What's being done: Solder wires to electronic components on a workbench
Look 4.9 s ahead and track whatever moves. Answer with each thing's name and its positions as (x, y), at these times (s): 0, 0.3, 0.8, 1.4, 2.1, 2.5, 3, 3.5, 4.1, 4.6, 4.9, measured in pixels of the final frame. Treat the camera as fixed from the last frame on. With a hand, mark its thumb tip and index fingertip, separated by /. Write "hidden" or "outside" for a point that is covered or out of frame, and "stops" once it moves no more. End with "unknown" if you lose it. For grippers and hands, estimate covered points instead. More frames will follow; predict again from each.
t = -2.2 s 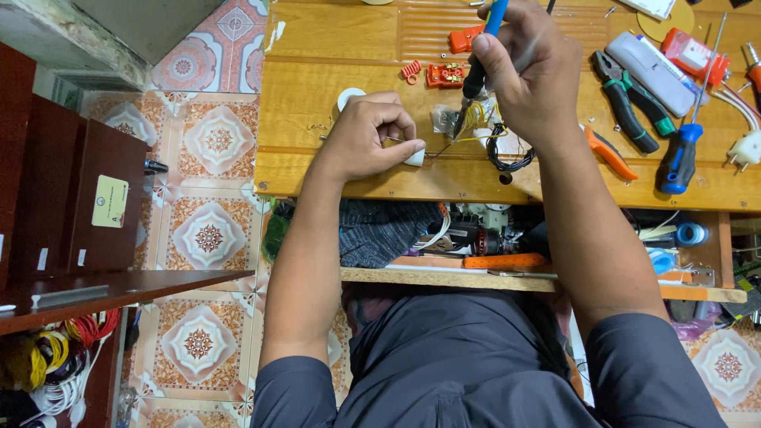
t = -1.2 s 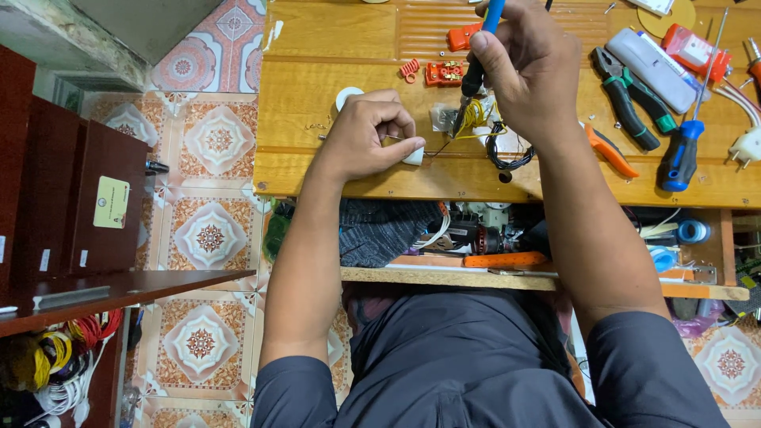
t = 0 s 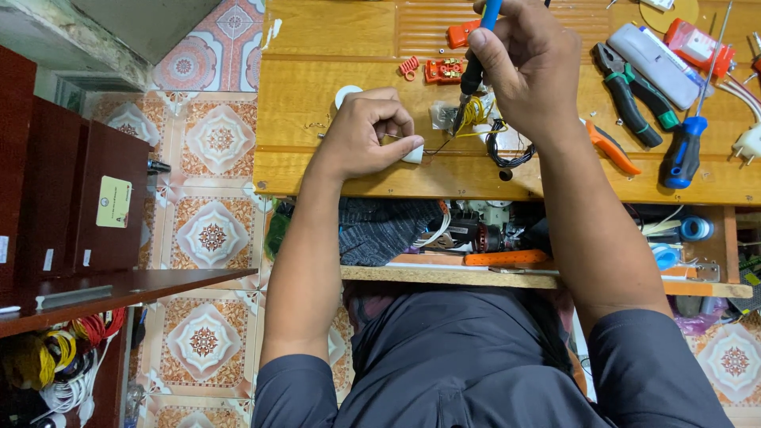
right hand: (473, 30)/(480, 14) (473, 33)/(478, 14) (472, 31)/(479, 16) (473, 29)/(487, 34) (472, 30)/(477, 18) (470, 33)/(476, 26) (470, 33)/(475, 29) (472, 31)/(486, 43) (472, 34)/(485, 50) (471, 33)/(482, 46) (472, 32)/(501, 63)

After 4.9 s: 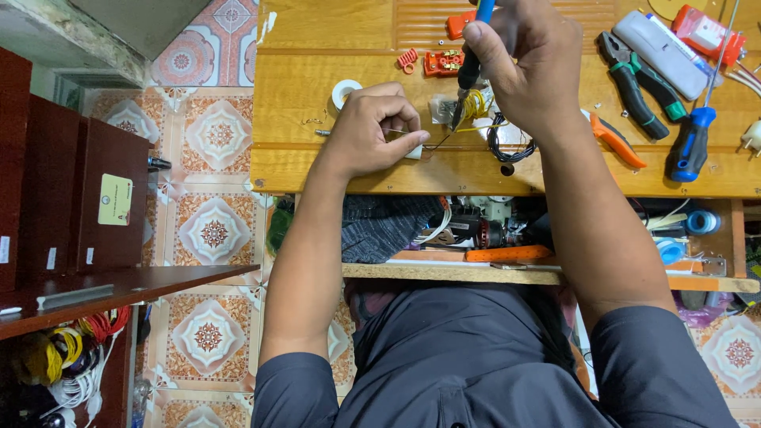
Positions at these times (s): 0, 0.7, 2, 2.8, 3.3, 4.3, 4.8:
right hand: (471, 22)/(502, 53) (471, 23)/(496, 50) (472, 22)/(490, 38) (469, 24)/(491, 42) (468, 25)/(479, 23) (467, 25)/(478, 20) (466, 27)/(477, 29)

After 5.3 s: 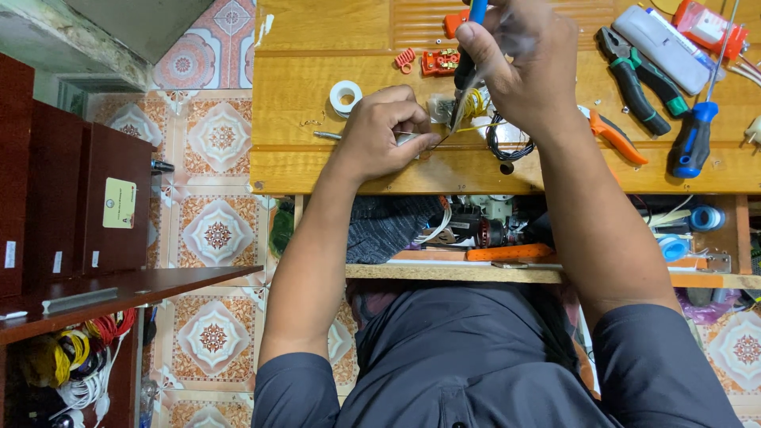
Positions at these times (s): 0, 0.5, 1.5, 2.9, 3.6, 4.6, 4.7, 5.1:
blue and black soldering iron: (468, 51) (468, 51) (508, 14) (585, 56) (515, 68) (515, 73) (517, 72) (532, 66)
thin solder wire: (408, 133) (409, 133) (401, 118) (388, 119) hidden hidden hidden hidden
left hand: (439, 138)/(418, 135) (440, 137)/(419, 133) (428, 118)/(412, 120) (412, 113)/(416, 108) (441, 158)/(429, 132) (430, 132)/(444, 114) (434, 136)/(451, 110) (441, 145)/(451, 115)
right hand: (460, 26)/(478, 29) (461, 26)/(478, 40) outside (526, 105)/(549, 80) (478, 125)/(492, 99) (489, 123)/(495, 106) (488, 121)/(496, 102) (498, 118)/(506, 91)

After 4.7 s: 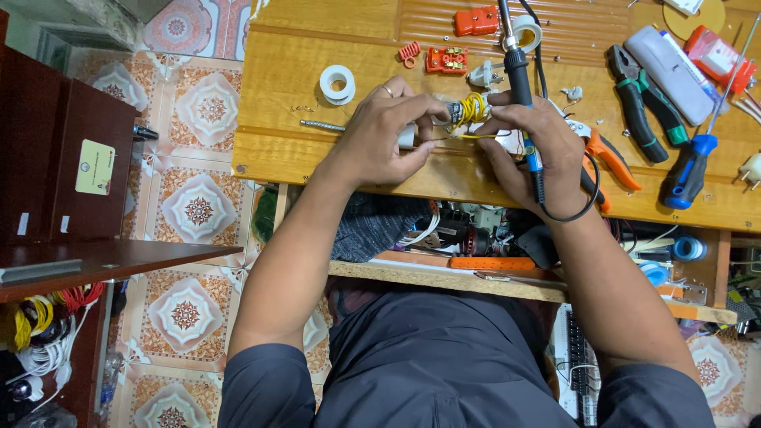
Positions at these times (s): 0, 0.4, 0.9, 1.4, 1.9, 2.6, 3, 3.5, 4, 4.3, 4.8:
blue and black soldering iron: (520, 87) (535, 83) (547, 84) (523, 85) (534, 78) (542, 72) (549, 66) (660, 90) (593, 209) (539, 207) (525, 200)
small white cylindrical socket: (405, 137) (405, 139) (407, 142) (408, 146) (410, 150) stops
left hand: (428, 141)/(448, 116) (434, 152)/(448, 122) (446, 143)/(457, 116) (431, 145)/(449, 121) (434, 158)/(459, 129) (439, 165)/(475, 139) (438, 167)/(475, 140) (431, 158)/(474, 140) (432, 163)/(470, 138) (430, 157)/(472, 137) (425, 153)/(470, 136)
right hand: (484, 134)/(495, 116) (495, 133)/(506, 106) (503, 136)/(514, 109) (499, 129)/(497, 109) (502, 127)/(504, 100) (498, 126)/(514, 94) (498, 119)/(518, 88) (675, 129)/(668, 87) (585, 216)/(602, 196) (533, 209)/(547, 200) (521, 201)/(530, 192)

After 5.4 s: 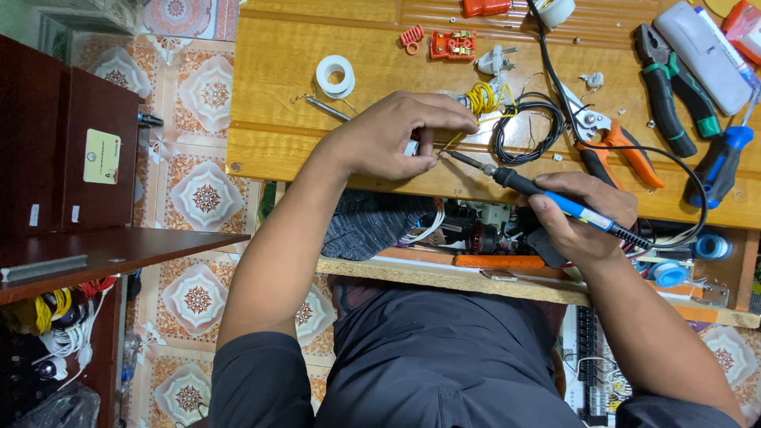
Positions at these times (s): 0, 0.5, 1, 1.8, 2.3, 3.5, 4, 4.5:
blue and black soldering iron: (535, 191) (535, 192) (535, 192) (534, 191) (532, 191) (626, 192) (552, 81) (556, 84)
right hand: (537, 193)/(544, 181) (537, 194)/(545, 182) (537, 194)/(544, 182) (534, 195)/(543, 183) (529, 195)/(539, 183) (654, 202)/(645, 189) (497, 120)/(531, 97) (511, 117)/(541, 100)

